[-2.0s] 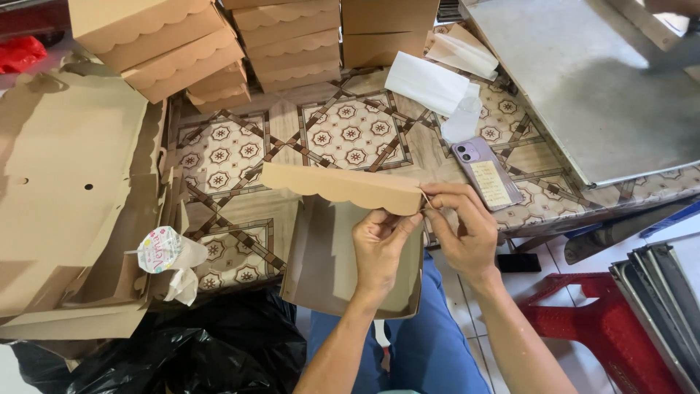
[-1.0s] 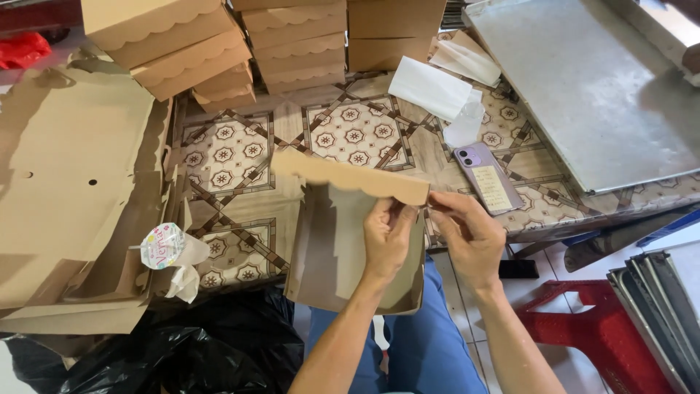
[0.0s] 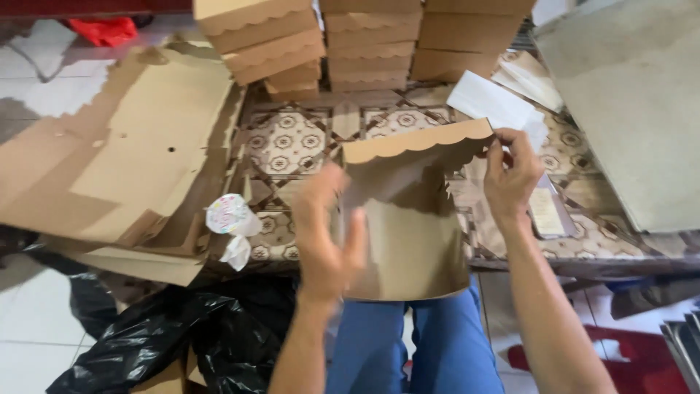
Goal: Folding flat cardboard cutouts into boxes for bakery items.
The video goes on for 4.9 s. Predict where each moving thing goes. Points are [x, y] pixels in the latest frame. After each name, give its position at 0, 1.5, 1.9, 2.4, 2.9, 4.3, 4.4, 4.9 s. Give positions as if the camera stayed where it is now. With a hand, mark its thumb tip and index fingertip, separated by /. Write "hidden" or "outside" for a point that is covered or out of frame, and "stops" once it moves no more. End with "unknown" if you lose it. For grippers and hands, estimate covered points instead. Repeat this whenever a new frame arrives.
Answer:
brown cardboard bakery box with scalloped lid: [407, 208] [382, 200] [370, 182] [370, 177] [372, 180] [392, 183] [384, 183] [403, 194]
left hand: [359, 210]/[348, 181] [376, 217]/[378, 216] [371, 227]/[371, 231] [384, 218]/[376, 229] [382, 213]/[384, 222] [372, 239]/[327, 209] [351, 230]/[319, 206] [326, 179]/[329, 164]
right hand: [495, 140]/[491, 133] [383, 234]/[387, 242] [388, 229]/[384, 242] [397, 221]/[389, 230] [386, 225]/[390, 230] [366, 213]/[369, 208] [354, 227]/[355, 214] [432, 167]/[453, 132]

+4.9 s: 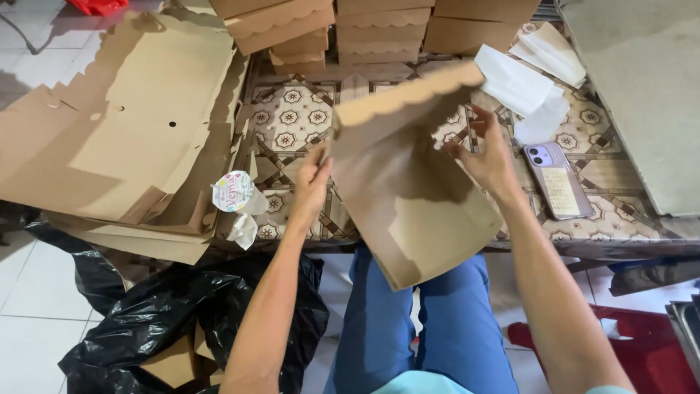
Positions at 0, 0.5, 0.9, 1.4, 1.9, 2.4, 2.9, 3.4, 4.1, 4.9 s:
brown cardboard bakery box with scalloped lid: [413, 175] [428, 185] [447, 220] [450, 227] [443, 222] [439, 221] [441, 207] [441, 208] [442, 196] [443, 176]
left hand: [331, 158]/[335, 142] [341, 164]/[343, 148] [358, 195]/[365, 168] [359, 186]/[363, 169] [375, 181]/[369, 170] [404, 284]/[409, 245] [401, 261]/[369, 222] [385, 253]/[379, 226] [452, 249]/[451, 223] [463, 235]/[471, 214]
right hand: [444, 146]/[469, 108] [463, 133]/[458, 131] [487, 178]/[477, 155] [478, 189]/[468, 162] [477, 195]/[474, 170] [480, 208]/[476, 174] [497, 237]/[496, 187] [495, 241]/[487, 206] [498, 237]/[493, 205] [477, 235]/[499, 204]

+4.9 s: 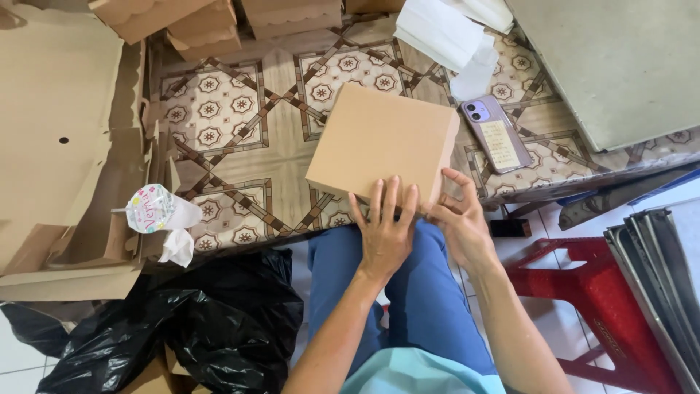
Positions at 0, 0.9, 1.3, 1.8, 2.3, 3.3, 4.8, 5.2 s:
brown cardboard bakery box with scalloped lid: [383, 148] [369, 142] [350, 142] outside outside hidden outside hidden
brown cardboard bakery box cutout with scalloped edges: [49, 140] [49, 140] [49, 140] [49, 140] [49, 140] [49, 140] hidden [109, 168]
left hand: [413, 208]/[417, 186] [319, 171]/[304, 152] [298, 204]/[280, 181] outside outside outside unknown
right hand: [427, 207]/[445, 169] [415, 191]/[424, 156] [418, 201]/[424, 158] [427, 212]/[430, 191] [422, 208]/[421, 191] [434, 200]/[431, 192] [423, 203]/[424, 188] [429, 189]/[430, 179]

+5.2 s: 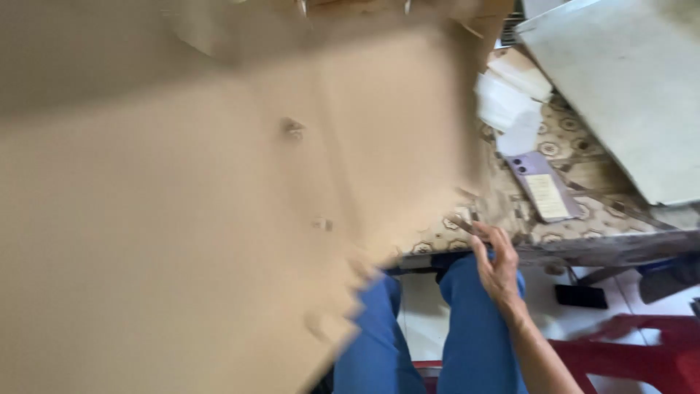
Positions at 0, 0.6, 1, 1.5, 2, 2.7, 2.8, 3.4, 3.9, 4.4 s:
brown cardboard bakery box cutout with scalloped edges: [241, 186] [403, 215] [403, 195] [399, 182] [399, 184] [400, 178] [401, 178] [403, 180] [404, 177] [412, 179]
left hand: [59, 251]/[50, 292] [327, 281]/[329, 274] [365, 296]/[324, 274] [396, 265]/[394, 262] [384, 257]/[385, 255] [380, 254]/[382, 253] [381, 256]/[384, 257] [385, 262]/[387, 263] [386, 248]/[393, 250] [457, 201]/[451, 197]
right hand: [474, 237]/[475, 229] [481, 245]/[480, 228] [462, 261]/[467, 235] [425, 266]/[421, 267] [402, 252]/[400, 260] [390, 252]/[391, 260] [389, 253]/[390, 261] [391, 259]/[381, 253] [384, 261]/[379, 250] [469, 221]/[476, 204]

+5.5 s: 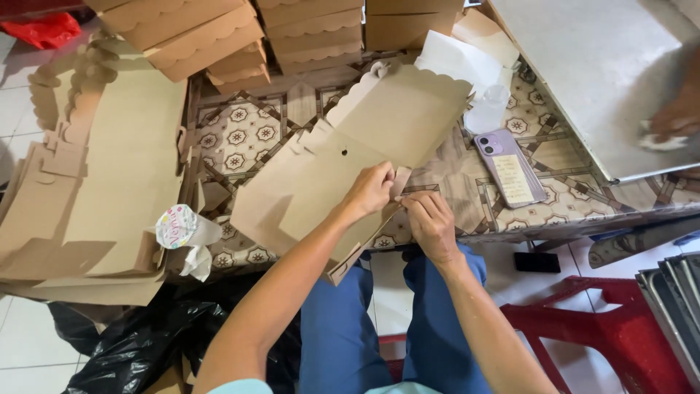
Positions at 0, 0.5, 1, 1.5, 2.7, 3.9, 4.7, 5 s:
left hand: [392, 184]/[393, 183] [399, 179]/[396, 183] [404, 178]/[403, 176] [376, 196]/[376, 194] [385, 198]/[389, 197] [377, 198]/[378, 193] [282, 217]/[272, 194] [278, 251]/[271, 215]
right hand: [407, 198]/[400, 202] [395, 203]/[390, 210] [398, 208]/[393, 214] [391, 206]/[386, 211] [397, 209]/[389, 208] [422, 210]/[400, 208] [420, 189]/[406, 170] [317, 311]/[324, 276]

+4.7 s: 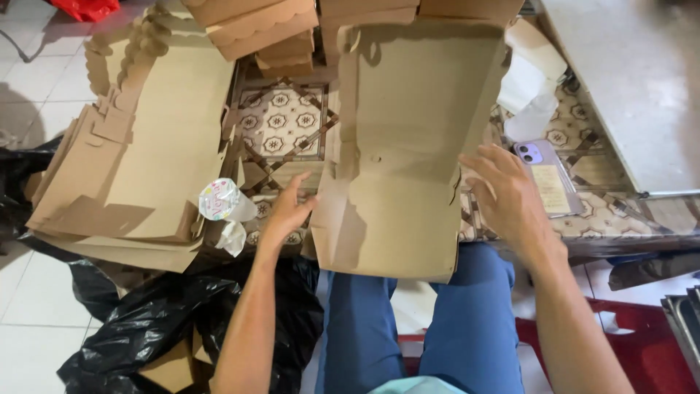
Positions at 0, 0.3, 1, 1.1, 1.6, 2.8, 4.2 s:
brown cardboard bakery box cutout with scalloped edges: [402, 162] [396, 155] [392, 173] [402, 168] [411, 156] [385, 158] [365, 163]
left hand: [322, 198]/[312, 176] [313, 231]/[310, 195] [408, 251]/[410, 251] [425, 245]/[421, 243] [449, 209]/[438, 168] [451, 207]/[455, 205] [451, 205]/[452, 203]
right hand: [467, 182]/[456, 161] [353, 289]/[363, 256] [449, 239]/[444, 217] [452, 238]/[454, 207] [442, 253]/[441, 245] [467, 219]/[464, 223] [468, 212]/[465, 221]

